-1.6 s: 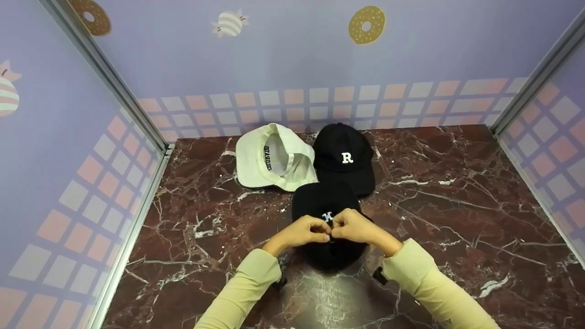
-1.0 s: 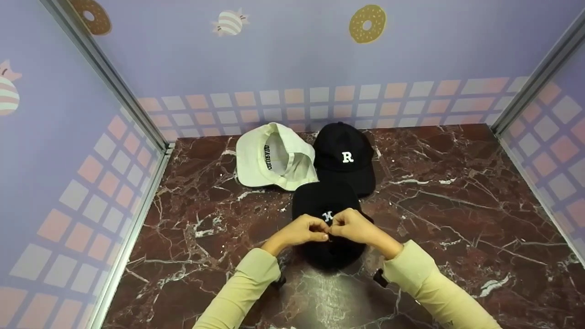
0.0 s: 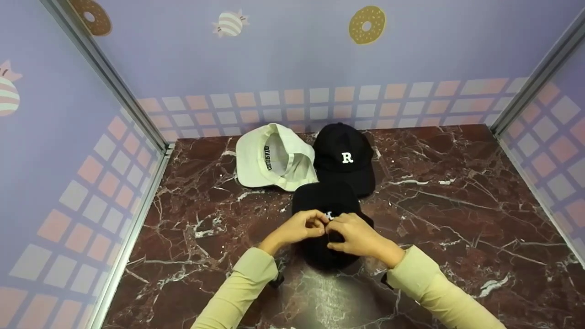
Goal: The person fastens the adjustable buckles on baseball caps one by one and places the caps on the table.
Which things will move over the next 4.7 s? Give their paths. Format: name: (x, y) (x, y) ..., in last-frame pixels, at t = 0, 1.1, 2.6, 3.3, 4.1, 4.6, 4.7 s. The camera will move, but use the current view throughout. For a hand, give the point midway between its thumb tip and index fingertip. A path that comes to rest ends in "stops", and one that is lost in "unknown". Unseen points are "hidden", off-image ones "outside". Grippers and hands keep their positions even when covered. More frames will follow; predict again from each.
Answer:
left hand: (323, 224) (321, 230) (309, 230) (299, 230) (295, 230) (308, 231) (312, 233)
right hand: (324, 235) (323, 233) (325, 231) (326, 230) (327, 229) (348, 232) (349, 234)

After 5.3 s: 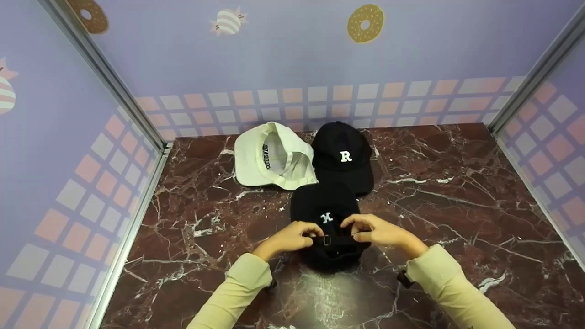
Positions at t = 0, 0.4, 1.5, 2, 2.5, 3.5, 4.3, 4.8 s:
black baseball cap with X logo: (327, 226) (328, 226) (331, 227) (332, 220) (332, 228) (331, 237) (329, 244) (330, 244)
left hand: (312, 236) (295, 237) (290, 210) (288, 194) (297, 199) (304, 213) (304, 213) (298, 216)
right hand: (347, 229) (367, 222) (366, 211) (367, 195) (366, 191) (360, 208) (357, 215) (361, 214)

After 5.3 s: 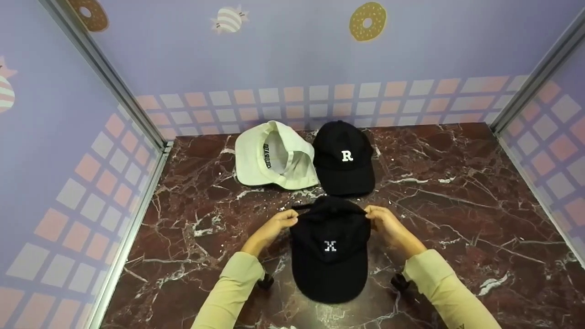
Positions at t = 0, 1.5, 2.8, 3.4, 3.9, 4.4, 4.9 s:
left hand: (295, 218) (319, 214) (306, 200) (321, 206) (320, 200) (302, 211) (300, 215)
right hand: (363, 214) (342, 212) (349, 194) (334, 203) (338, 194) (355, 204) (355, 212)

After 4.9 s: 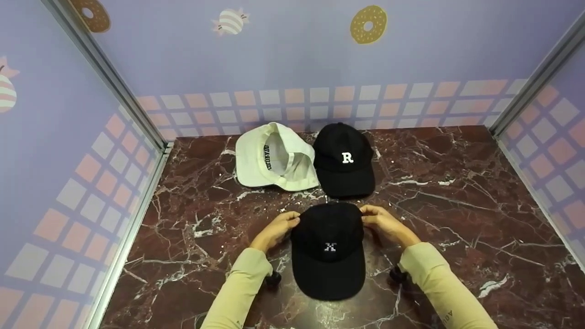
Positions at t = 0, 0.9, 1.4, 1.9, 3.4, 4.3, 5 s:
black baseball cap with X logo: (328, 249) (331, 243) (331, 243) (341, 235) (356, 209) (357, 201) (358, 201)
left hand: (300, 216) (298, 222) (298, 238) (310, 230) (328, 210) (331, 201) (301, 183)
right hand: (356, 214) (361, 211) (358, 226) (367, 220) (378, 198) (380, 191) (384, 191)

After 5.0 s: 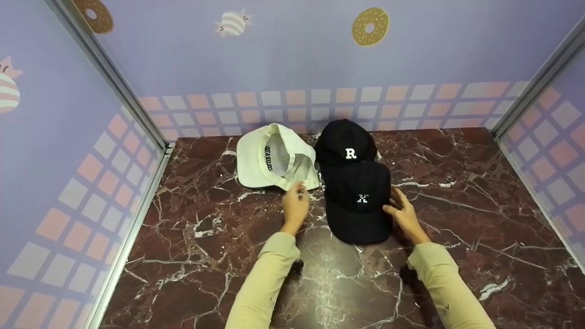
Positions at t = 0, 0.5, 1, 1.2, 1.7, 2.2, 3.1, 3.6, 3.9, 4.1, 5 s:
black baseball cap with X logo: (358, 202) (358, 202) (358, 202) (358, 202) (359, 204) (367, 212) (387, 213) (392, 208) (395, 208) stops
left hand: (301, 184) (271, 185) (296, 196) (313, 201) (325, 210) (333, 217) (358, 227) (361, 225) (364, 225) (367, 225) (309, 186)
right hand: (385, 192) (386, 194) (385, 194) (386, 194) (385, 196) (396, 198) (417, 200) (422, 200) (425, 201) (428, 202) (434, 203)

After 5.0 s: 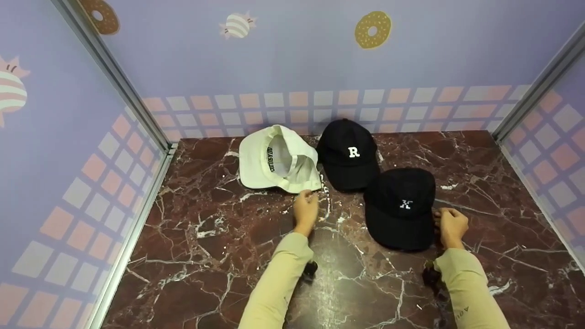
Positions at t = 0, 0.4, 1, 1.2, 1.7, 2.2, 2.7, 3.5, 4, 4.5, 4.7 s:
white baseball cap: (279, 160) (279, 160) (279, 160) (279, 160) (279, 158) (280, 167) (283, 179) (287, 183) (297, 198) (305, 207) (304, 208)
left hand: (311, 188) (288, 187) (292, 188) (292, 188) (288, 187) (280, 193) (276, 211) (272, 193) (274, 203) (282, 203) (277, 199)

